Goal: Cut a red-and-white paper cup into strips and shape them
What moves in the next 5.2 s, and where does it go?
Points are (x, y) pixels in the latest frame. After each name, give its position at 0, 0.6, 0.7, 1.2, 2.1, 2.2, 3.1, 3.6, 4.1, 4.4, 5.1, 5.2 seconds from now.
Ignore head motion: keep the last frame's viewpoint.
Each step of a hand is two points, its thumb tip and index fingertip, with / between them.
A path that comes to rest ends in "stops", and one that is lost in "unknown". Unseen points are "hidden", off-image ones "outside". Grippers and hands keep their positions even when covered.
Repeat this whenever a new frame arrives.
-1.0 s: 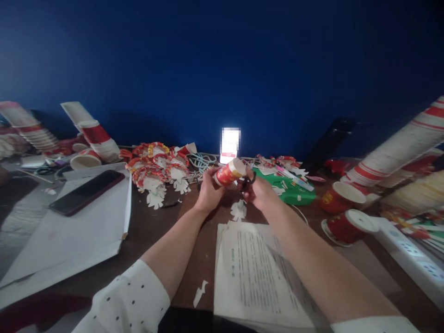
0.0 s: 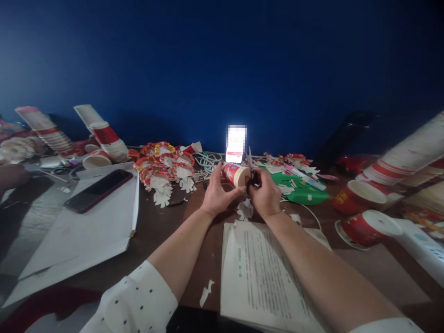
red-and-white paper cup: (236, 175) (236, 177) (235, 177) (228, 176) (234, 181) (234, 184) (235, 173) (243, 170) (244, 177) (245, 177) (243, 172) (242, 173)
black-handled scissors: (251, 171) (257, 175) (255, 175) (248, 178) (245, 179) (245, 183) (255, 177) (260, 178) (263, 173) (265, 177) stops
left hand: (239, 188)/(221, 162) (233, 187)/(224, 163) (232, 185)/(225, 164) (225, 185)/(222, 164) (226, 183)/(235, 170) (225, 184)/(233, 169) (221, 182)/(224, 174) (240, 183)/(235, 177) (232, 180)/(234, 178) (235, 183)/(232, 176) (229, 181)/(228, 182) (227, 181)/(227, 183)
right hand: (249, 181)/(251, 169) (242, 184)/(252, 165) (240, 185)/(251, 165) (239, 188)/(248, 166) (234, 196)/(242, 165) (233, 195)/(244, 165) (247, 184)/(256, 166) (247, 178)/(251, 174) (250, 177)/(259, 168) (253, 176)/(261, 168) (250, 177)/(255, 170) (250, 177)/(256, 170)

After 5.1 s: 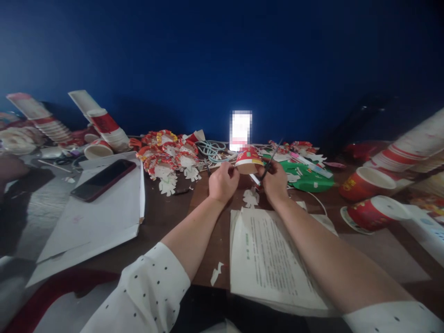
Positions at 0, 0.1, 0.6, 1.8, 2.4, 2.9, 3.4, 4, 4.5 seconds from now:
red-and-white paper cup: (249, 160) (248, 161) (241, 161) (245, 166) (247, 166) (244, 170) (243, 169) (247, 170) (250, 167)
black-handled scissors: (268, 165) (268, 166) (260, 170) (257, 175) (263, 169) (256, 175) (255, 177) (257, 175) (265, 166)
left hand: (234, 170)/(234, 170) (233, 170)/(233, 171) (231, 167)/(231, 173) (234, 170)/(235, 178) (237, 172)/(239, 178) (230, 166)/(231, 164) (230, 166)/(234, 165) (241, 170)/(244, 171) (237, 169)/(238, 169)
right hand: (256, 165)/(261, 158) (257, 165)/(262, 158) (245, 170)/(257, 156) (240, 176)/(256, 151) (251, 165)/(257, 157) (239, 181)/(252, 154) (241, 179)/(257, 150) (242, 177)/(257, 148) (245, 175)/(261, 146)

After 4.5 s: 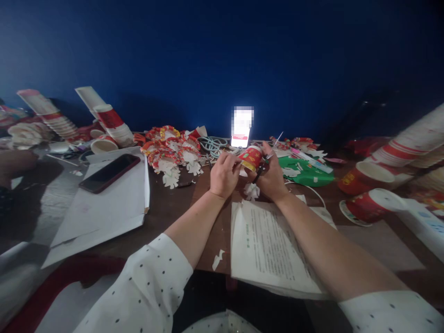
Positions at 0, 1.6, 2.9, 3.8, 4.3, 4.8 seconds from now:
red-and-white paper cup: (251, 160) (251, 159) (219, 142) (227, 144) stops
black-handled scissors: (266, 159) (265, 162) (243, 182) (244, 174) (243, 171) (242, 170)
left hand: (238, 162)/(240, 162) (236, 165)/(234, 164) (215, 153)/(215, 154) (224, 154)/(225, 157) stops
right hand: (246, 168)/(263, 141) (249, 166)/(268, 141) (232, 180)/(236, 175) (234, 177)/(235, 173) stops

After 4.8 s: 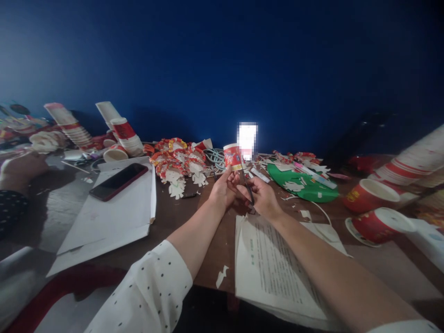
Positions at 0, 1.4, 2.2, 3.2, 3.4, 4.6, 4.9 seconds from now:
red-and-white paper cup: (232, 157) (242, 164) (242, 164) (242, 164) (242, 165) (237, 161) (249, 167)
black-handled scissors: (247, 183) (251, 180) (252, 179) (252, 179) (251, 180) (262, 168) (268, 169)
left hand: (231, 166)/(233, 171) (241, 173)/(245, 182) (241, 174)/(243, 179) (235, 171)/(234, 175) (234, 171)/(233, 176) (232, 169)/(232, 171) (240, 174)/(241, 174)
right hand: (238, 188)/(243, 187) (242, 183)/(246, 183) (245, 178)/(249, 184) (244, 180)/(249, 183) (241, 182)/(247, 182) (249, 177)/(254, 170) (255, 174)/(259, 168)

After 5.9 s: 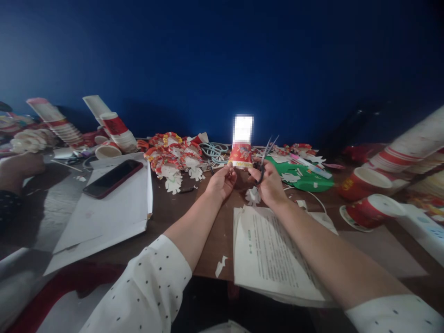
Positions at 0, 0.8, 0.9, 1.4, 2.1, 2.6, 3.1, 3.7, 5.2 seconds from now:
red-and-white paper cup: (241, 154) (218, 147) (220, 148) (234, 154) (234, 153) (236, 153) (238, 157) (240, 159) (236, 160)
black-handled scissors: (264, 161) (239, 194) (238, 192) (242, 184) (242, 180) (241, 180) (243, 177) (244, 172) (247, 171)
left hand: (230, 165)/(229, 163) (219, 159)/(218, 161) (222, 160)/(221, 163) (235, 163)/(234, 170) (237, 163)/(235, 172) (234, 164)/(234, 174) (237, 164)/(236, 175) stops
right hand: (251, 168)/(253, 159) (228, 194)/(231, 190) (229, 192)/(230, 188) (232, 184)/(233, 179) (233, 183)/(234, 180) (233, 183)/(234, 179) (235, 181)/(236, 177) (235, 174)/(242, 174) (238, 171)/(242, 178)

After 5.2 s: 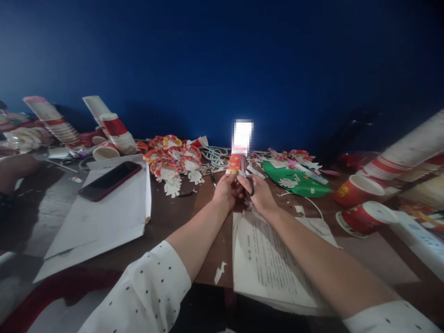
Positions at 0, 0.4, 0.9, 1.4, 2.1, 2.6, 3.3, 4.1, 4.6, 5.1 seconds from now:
red-and-white paper cup: (236, 165) (232, 169) (245, 177) (241, 175) (233, 165) (256, 175) (214, 158) (226, 159) (228, 159) (230, 159)
black-handled scissors: (247, 177) (269, 170) (269, 174) (266, 170) (263, 166) (277, 171) (241, 191) (244, 191) (245, 186) (242, 187)
left hand: (237, 170)/(235, 177) (222, 167)/(223, 167) (239, 168)/(246, 167) (239, 169)/(245, 167) (240, 169)/(238, 166) (261, 184)/(257, 184) (216, 164)/(216, 163) (228, 167)/(229, 169) unknown
right hand: (238, 177)/(242, 183) (256, 166)/(259, 164) (256, 167)/(254, 163) unknown

